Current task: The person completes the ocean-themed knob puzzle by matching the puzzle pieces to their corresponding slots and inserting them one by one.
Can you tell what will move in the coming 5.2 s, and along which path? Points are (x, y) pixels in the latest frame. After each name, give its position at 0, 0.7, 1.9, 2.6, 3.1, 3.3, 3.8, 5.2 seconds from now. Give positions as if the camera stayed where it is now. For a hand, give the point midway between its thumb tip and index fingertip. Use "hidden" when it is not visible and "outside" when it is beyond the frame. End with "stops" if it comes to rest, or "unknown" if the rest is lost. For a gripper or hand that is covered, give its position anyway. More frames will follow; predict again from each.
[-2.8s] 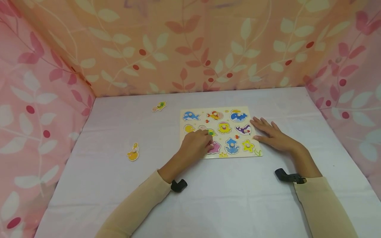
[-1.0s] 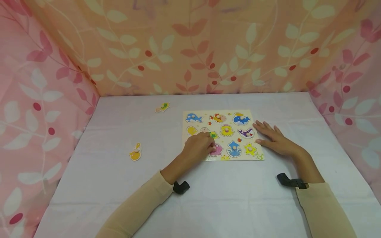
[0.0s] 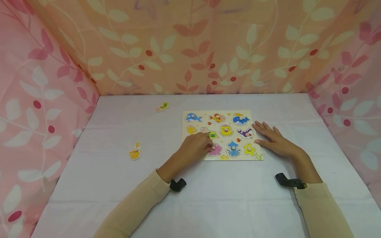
yellow seahorse puzzle piece: (135, 152) hidden (135, 152) (135, 152) (139, 151) (139, 151) (139, 151) (156, 140)
left hand: (213, 150) (178, 142) (133, 151) (134, 151) (134, 150) (134, 150) (135, 150) (155, 142)

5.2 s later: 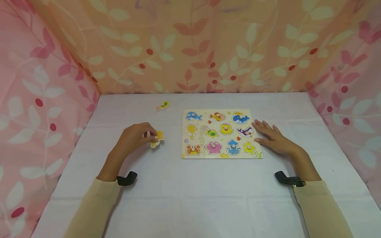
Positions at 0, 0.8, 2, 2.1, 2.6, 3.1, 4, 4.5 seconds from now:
yellow seahorse puzzle piece: (157, 139) (187, 128) (191, 131) stops
left hand: (155, 140) (186, 129) (191, 132) (191, 133) (191, 133) (184, 125) (161, 103) (161, 104)

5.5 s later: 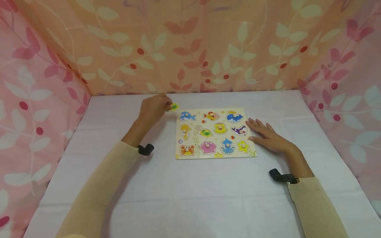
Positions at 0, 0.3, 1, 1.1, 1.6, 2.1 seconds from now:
green turtle puzzle piece: (173, 107) (185, 115) (202, 129) (203, 130) stops
left hand: (171, 106) (183, 114) (202, 128) (203, 129) (205, 131) (205, 131)

